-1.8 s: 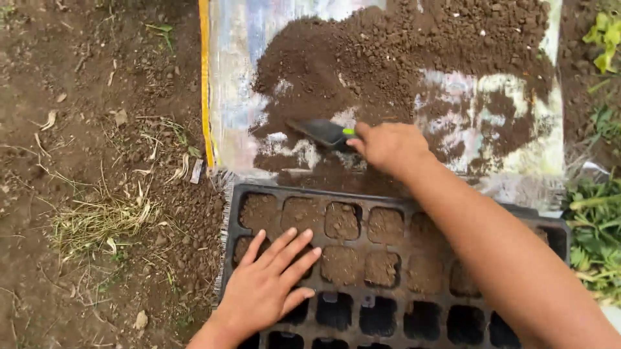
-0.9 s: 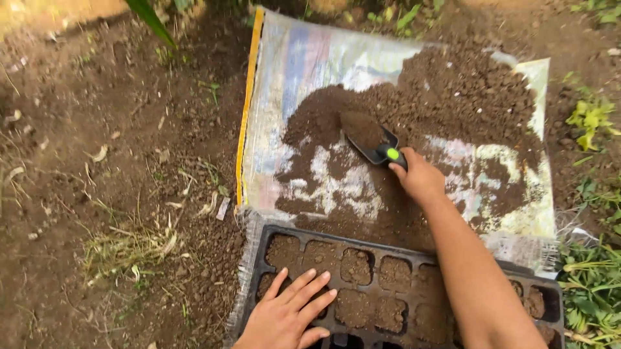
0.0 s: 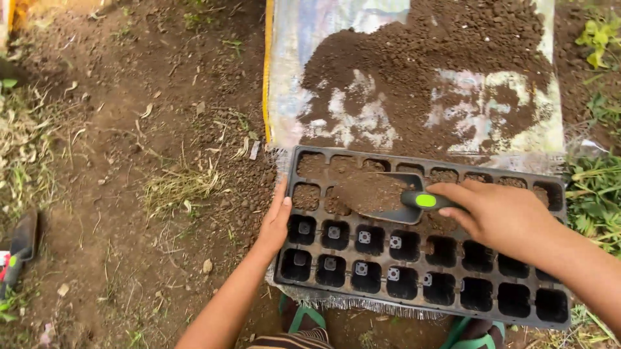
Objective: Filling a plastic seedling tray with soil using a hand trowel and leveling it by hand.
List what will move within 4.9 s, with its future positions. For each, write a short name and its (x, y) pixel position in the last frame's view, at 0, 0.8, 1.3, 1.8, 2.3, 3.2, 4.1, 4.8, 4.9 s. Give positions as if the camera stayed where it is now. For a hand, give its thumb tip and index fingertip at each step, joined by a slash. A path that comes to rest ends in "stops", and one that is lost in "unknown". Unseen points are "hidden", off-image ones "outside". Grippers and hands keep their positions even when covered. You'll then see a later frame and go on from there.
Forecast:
black hand trowel with green-accented handle: (408, 199) (351, 221) (345, 212) (405, 186) (471, 131) (425, 72) (482, 166) (425, 233) (414, 232)
left hand: (288, 199)/(284, 177) (293, 212)/(290, 184) (298, 223)/(291, 191) (359, 244)/(354, 202) (359, 218)/(363, 177) (351, 205)/(352, 180) (353, 209)/(353, 180) (326, 213)/(328, 194) (322, 214)/(325, 194)
right hand: (443, 213)/(429, 187) (396, 223)/(367, 206) (388, 237)/(356, 210) (449, 212)/(435, 182) (499, 145)/(492, 133) (440, 86)/(439, 76) (528, 188)/(509, 160) (473, 244)/(447, 223) (464, 243)/(437, 222)

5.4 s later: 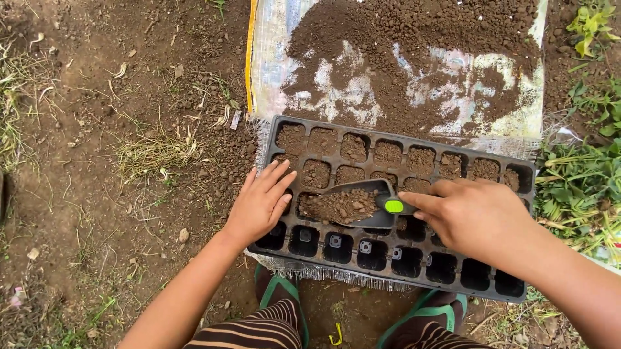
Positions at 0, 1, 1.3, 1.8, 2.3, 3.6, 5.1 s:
black hand trowel with green-accented handle: (378, 205) (425, 189) (496, 98) (548, 58) (502, 35) (450, 230) (490, 233)
left hand: (291, 197)/(296, 172) (330, 253)/(334, 209) (342, 238)/(350, 200) (347, 224)/(358, 174) (346, 206)/(352, 176) (339, 235)/(350, 206) (363, 231)/(388, 221)
right hand: (422, 217)/(404, 195) (474, 216)/(456, 187) (520, 143)/(523, 115) (536, 88)/(551, 76) (499, 64)/(504, 52) (511, 250)/(480, 223) (554, 265)/(533, 232)

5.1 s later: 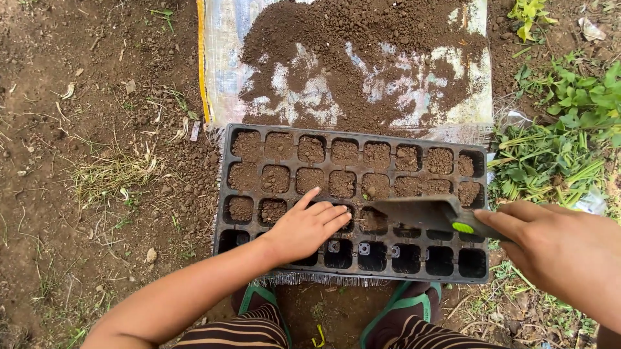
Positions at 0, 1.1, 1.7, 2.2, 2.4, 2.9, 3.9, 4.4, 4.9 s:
black hand trowel with green-accented handle: (441, 217) (456, 185) (490, 176) (485, 169) (442, 193) (456, 79) (410, 36) (477, 142) (479, 239)
left hand: (326, 229)/(350, 216) (366, 208)/(375, 194) (402, 217)/(417, 199) (311, 208)/(319, 197) (310, 229)/(319, 195) (317, 243)/(331, 209) (317, 213)/(328, 185) (319, 239)/(333, 205) (318, 241)/(333, 208)
right hand: (499, 242)/(479, 212) (514, 207)/(491, 182) (551, 207)/(533, 174) (543, 202)/(529, 169) (503, 215)/(477, 187) (468, 107)/(474, 92) (421, 67)/(422, 52) (512, 176)/(497, 146) (537, 262)/(509, 236)

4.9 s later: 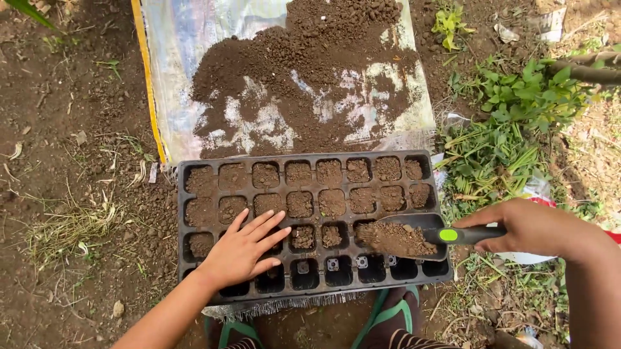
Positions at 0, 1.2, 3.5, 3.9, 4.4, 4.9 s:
black hand trowel with green-accented handle: (429, 236) (451, 226) (347, 55) (353, 113) (244, 242) (207, 256)
left hand: (281, 263)/(291, 228) (280, 263)/(290, 228) (272, 227)/(269, 201) (251, 234)/(256, 207) (157, 276)/(168, 244) (161, 285)/(180, 252)
right hand: (479, 249)/(454, 228) (503, 251)/(479, 220) (361, 74)/(366, 62) (377, 126)/(375, 108) (274, 234)/(271, 215) (230, 235)/(237, 233)

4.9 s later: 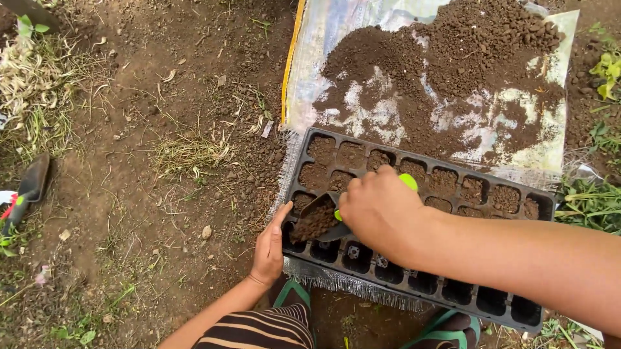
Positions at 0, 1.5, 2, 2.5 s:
black hand trowel with green-accented handle: (332, 216) (492, 73) (488, 71) (488, 61)
left hand: (274, 226)/(292, 204) (347, 239)/(352, 214) unknown
right hand: (359, 206)/(363, 206) (511, 115)/(510, 82) (464, 99)/(485, 88) (477, 91)/(489, 76)

